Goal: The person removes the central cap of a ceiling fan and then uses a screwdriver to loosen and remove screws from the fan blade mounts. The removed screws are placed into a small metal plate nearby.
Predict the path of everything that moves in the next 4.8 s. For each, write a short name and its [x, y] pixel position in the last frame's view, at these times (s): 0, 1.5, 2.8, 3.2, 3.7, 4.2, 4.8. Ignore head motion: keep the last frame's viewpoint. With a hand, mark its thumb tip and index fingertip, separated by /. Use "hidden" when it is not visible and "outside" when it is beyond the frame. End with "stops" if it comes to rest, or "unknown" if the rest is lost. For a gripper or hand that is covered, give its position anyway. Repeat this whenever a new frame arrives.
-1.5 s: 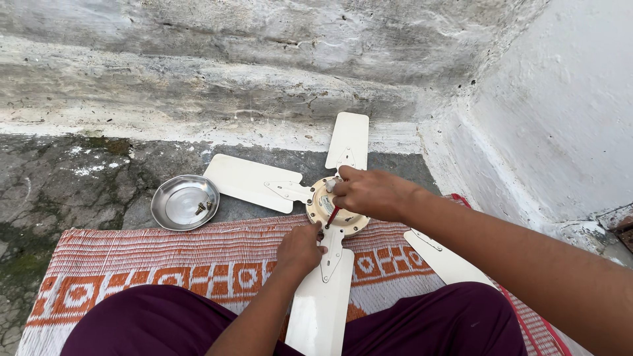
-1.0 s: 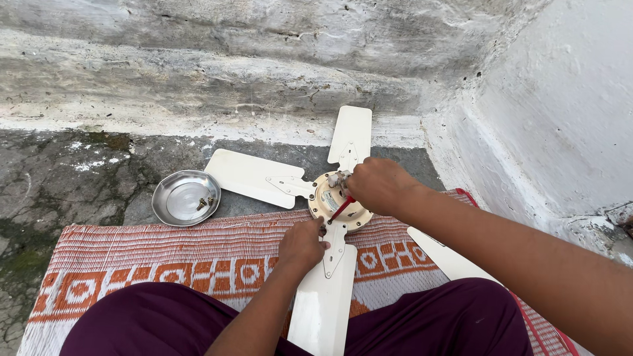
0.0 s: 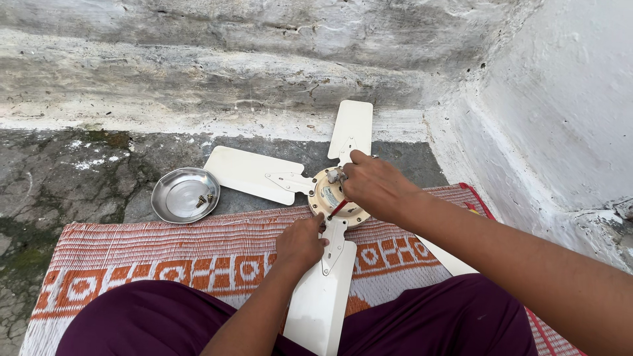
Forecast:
right hand: [360, 190]/[358, 189] [354, 204]/[362, 199] [358, 210]/[359, 199] [357, 211]/[353, 199] [361, 207]/[355, 196] [358, 200]/[350, 192] [359, 209]/[360, 196]

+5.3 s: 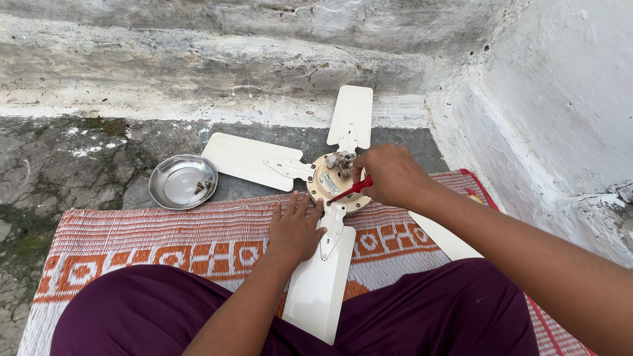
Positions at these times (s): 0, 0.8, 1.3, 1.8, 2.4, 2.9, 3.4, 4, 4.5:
right hand: [366, 194]/[363, 183] [358, 194]/[371, 189] [359, 196]/[371, 189] [362, 200]/[375, 191] [367, 195]/[375, 183] [360, 191]/[366, 179] [354, 192]/[356, 179] [350, 189]/[344, 179] [350, 200]/[361, 189]

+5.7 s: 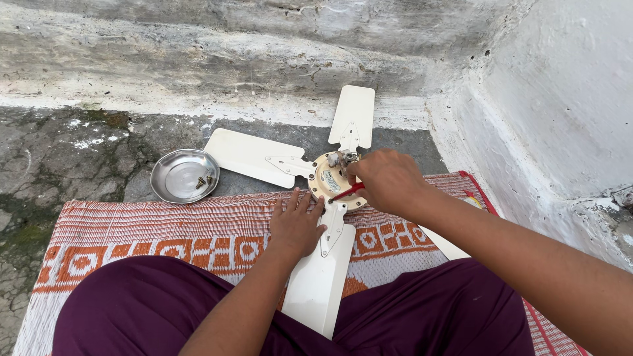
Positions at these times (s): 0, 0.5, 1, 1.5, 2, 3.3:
red screwdriver: [351, 190] [351, 192] [351, 193] [351, 194] [356, 193] [391, 236]
right hand: [361, 190]/[359, 183] [359, 193]/[368, 184] [358, 194]/[376, 188] [356, 195]/[379, 192] [368, 182]/[359, 181] [404, 236]/[402, 229]

